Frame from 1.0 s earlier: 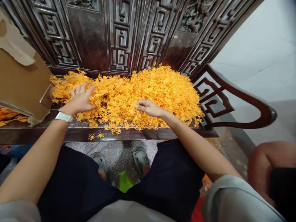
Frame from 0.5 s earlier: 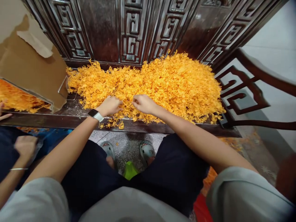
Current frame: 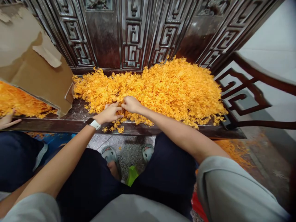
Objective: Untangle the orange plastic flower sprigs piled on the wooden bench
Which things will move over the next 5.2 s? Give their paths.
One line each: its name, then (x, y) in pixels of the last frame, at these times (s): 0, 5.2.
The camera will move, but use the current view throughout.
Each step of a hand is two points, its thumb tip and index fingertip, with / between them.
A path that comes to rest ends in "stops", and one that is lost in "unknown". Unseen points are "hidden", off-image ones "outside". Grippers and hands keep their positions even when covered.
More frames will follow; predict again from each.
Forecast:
right hand: (122, 104)/(124, 107) (121, 101)/(122, 94)

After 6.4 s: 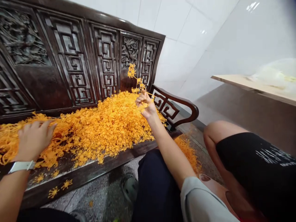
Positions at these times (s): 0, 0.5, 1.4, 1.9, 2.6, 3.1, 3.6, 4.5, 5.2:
orange plastic flower sprig: (140, 89) (120, 114) (119, 128) (79, 116) (116, 136) (102, 135) (110, 123) (119, 136) (84, 143)
left hand: (56, 127)/(50, 124) (111, 113)/(119, 119) (106, 134)/(108, 135) (78, 122)/(78, 128) (108, 139)/(111, 141) (103, 135)/(103, 139) (112, 127)/(113, 133) (122, 137)/(114, 144) (93, 128)/(85, 133)
right hand: (144, 92)/(142, 91) (119, 120)/(114, 117) (128, 120)/(130, 123) (140, 125)/(135, 118) (122, 139)/(122, 138) (143, 130)/(140, 130) unknown

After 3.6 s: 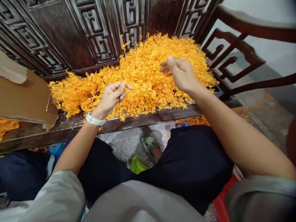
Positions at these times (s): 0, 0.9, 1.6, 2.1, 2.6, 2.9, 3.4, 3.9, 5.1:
orange plastic flower sprig: (125, 77) (137, 95) (99, 99) (109, 101) (121, 102) (129, 103) (132, 102) (105, 89) (114, 101)
left hand: (127, 82)/(130, 91) (140, 96)/(131, 103) (105, 83)/(99, 89) (118, 84)/(111, 93) (134, 95)/(131, 100) (140, 107)/(135, 112) (140, 99)/(139, 108) (112, 85)/(114, 97) (113, 79)/(113, 87)

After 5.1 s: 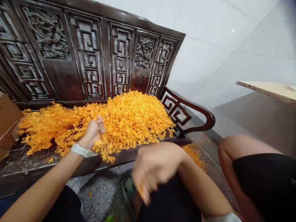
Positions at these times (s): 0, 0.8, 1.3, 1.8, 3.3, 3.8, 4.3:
orange plastic flower sprig: (102, 136) (108, 118) (108, 99) (115, 113) (96, 94) (103, 113) (89, 94)
left hand: (105, 117)/(104, 123) (118, 110)/(113, 118) (115, 104)/(119, 102) (118, 113)/(119, 114) (105, 104)/(104, 97) (111, 110)/(107, 105) (98, 99)/(95, 99)
right hand: (140, 190)/(150, 188) (135, 136)/(137, 138) (147, 106)/(147, 106) (116, 108)/(121, 113) (129, 122)/(125, 129) (111, 140)/(119, 147) (162, 109)/(156, 111)

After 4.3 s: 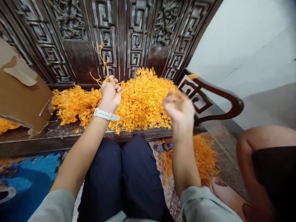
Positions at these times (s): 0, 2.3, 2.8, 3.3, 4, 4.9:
orange plastic flower sprig: (107, 73) (113, 95) (132, 96) (112, 84) (146, 105) (146, 117)
left hand: (115, 78)/(113, 78) (123, 92)/(120, 98) (135, 88)/(132, 98) (121, 87)/(119, 95) (159, 101)/(154, 105) (160, 109)/(155, 114)
right hand: (181, 87)/(175, 90) (186, 162)/(180, 164) (146, 96)/(144, 97) unknown

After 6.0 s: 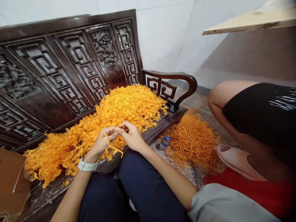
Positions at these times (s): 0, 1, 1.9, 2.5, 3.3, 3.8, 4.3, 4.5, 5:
orange plastic flower sprig: (111, 144) (110, 141) (114, 143) (108, 124) (114, 128) (112, 130) (95, 120) (97, 123) (99, 126)
left hand: (121, 131)/(118, 138) (117, 128)/(114, 143) (127, 132)/(128, 128) (105, 114)/(117, 111) (115, 121)/(119, 122) (109, 117)/(115, 121) (96, 114)/(102, 119) (95, 118)/(103, 122) (102, 120)/(111, 120)
right hand: (115, 129)/(118, 131) (117, 131)/(115, 131) (150, 123)/(144, 128) (123, 134)/(123, 128) (117, 129)/(118, 131) (119, 130)/(121, 137) (115, 146)/(116, 152) (114, 149)/(111, 149) (112, 128)/(114, 131)

